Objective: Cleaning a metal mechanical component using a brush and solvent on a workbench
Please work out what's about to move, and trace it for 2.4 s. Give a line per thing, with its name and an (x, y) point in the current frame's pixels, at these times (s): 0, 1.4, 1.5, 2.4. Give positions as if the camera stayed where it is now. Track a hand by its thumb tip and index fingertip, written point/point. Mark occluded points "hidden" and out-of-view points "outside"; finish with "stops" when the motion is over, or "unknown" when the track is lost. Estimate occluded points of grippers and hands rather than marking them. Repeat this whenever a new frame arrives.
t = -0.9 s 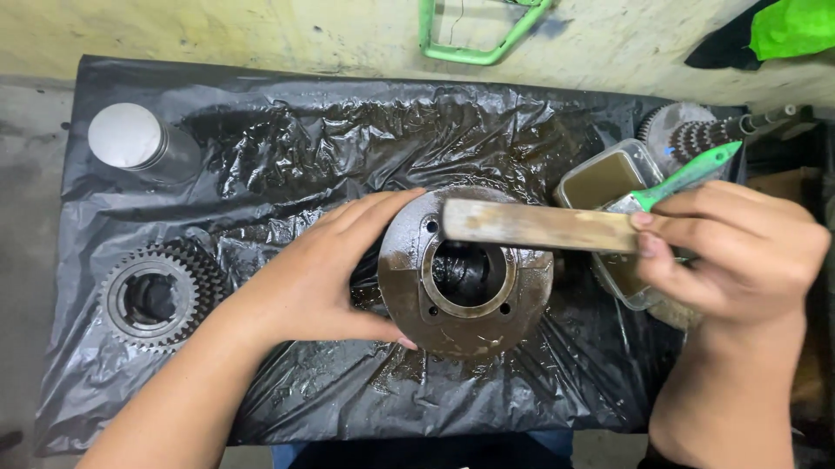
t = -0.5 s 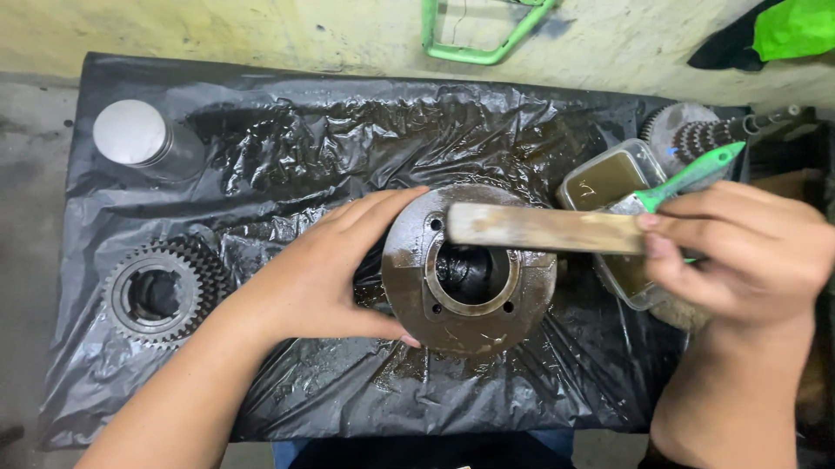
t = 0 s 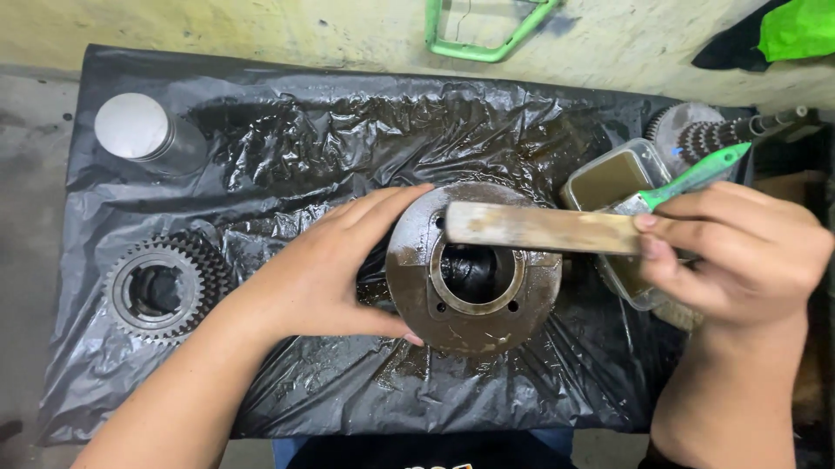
wooden-handled wire brush: (566, 231) (547, 263) (545, 260) (536, 310)
right hand: (635, 236)/(643, 231) (606, 238)/(621, 233) (601, 242)/(617, 230) (584, 289)/(608, 269)

